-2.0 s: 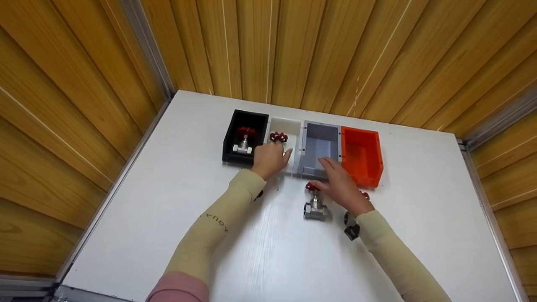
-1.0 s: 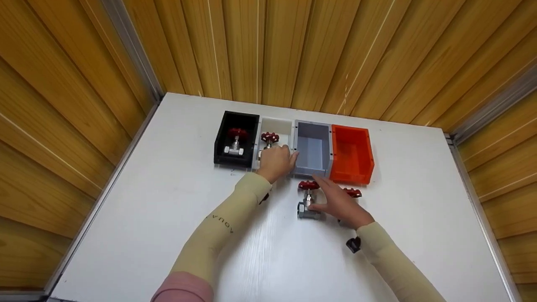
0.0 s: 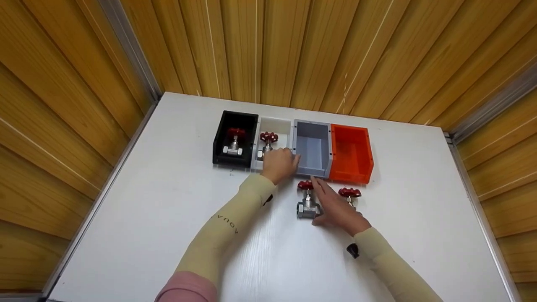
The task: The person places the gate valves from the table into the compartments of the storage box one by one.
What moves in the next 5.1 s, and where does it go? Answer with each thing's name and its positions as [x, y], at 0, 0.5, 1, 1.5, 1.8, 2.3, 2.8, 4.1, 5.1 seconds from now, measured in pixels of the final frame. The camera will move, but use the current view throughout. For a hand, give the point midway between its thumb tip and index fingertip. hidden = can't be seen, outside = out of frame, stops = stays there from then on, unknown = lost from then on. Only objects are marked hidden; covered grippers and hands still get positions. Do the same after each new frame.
metal gate valve with red handwheel: [308, 200] [308, 200] [308, 199] [307, 199] [308, 196] [309, 191] [312, 184] [311, 166] [311, 157]
right hand: [316, 203] [315, 203] [315, 203] [314, 202] [315, 199] [316, 193] [318, 187] [317, 170] [317, 160]

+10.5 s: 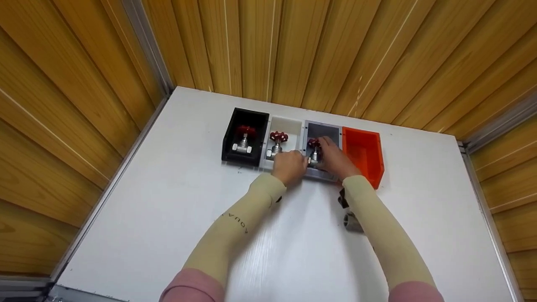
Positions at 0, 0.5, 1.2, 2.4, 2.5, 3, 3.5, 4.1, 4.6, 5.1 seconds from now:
metal gate valve with red handwheel: [351, 216] [351, 216] [351, 216] [351, 216] [351, 216] [351, 216] [351, 216] [356, 212] [358, 210] [359, 203]
left hand: [306, 163] [306, 163] [315, 164] [335, 168] [336, 168] [341, 171] [345, 172] stops
right hand: [321, 154] [324, 155] [337, 160] [356, 194] [357, 198] [352, 207] [352, 208] [354, 209] [357, 208] [359, 201]

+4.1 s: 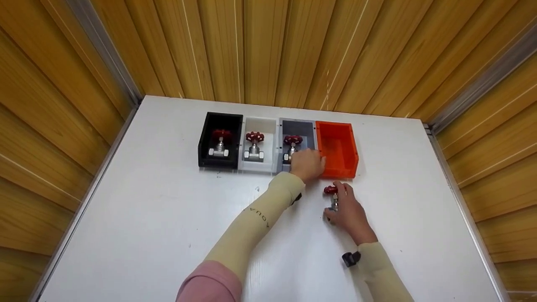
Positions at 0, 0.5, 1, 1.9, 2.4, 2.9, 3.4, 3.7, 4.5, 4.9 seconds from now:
metal gate valve with red handwheel: [335, 202] [336, 200] [337, 193] [339, 175] [339, 166] [338, 158] [337, 152] [337, 148] stops
right hand: [334, 199] [337, 198] [338, 191] [338, 174] [338, 165] [338, 157] [336, 149] [337, 146] stops

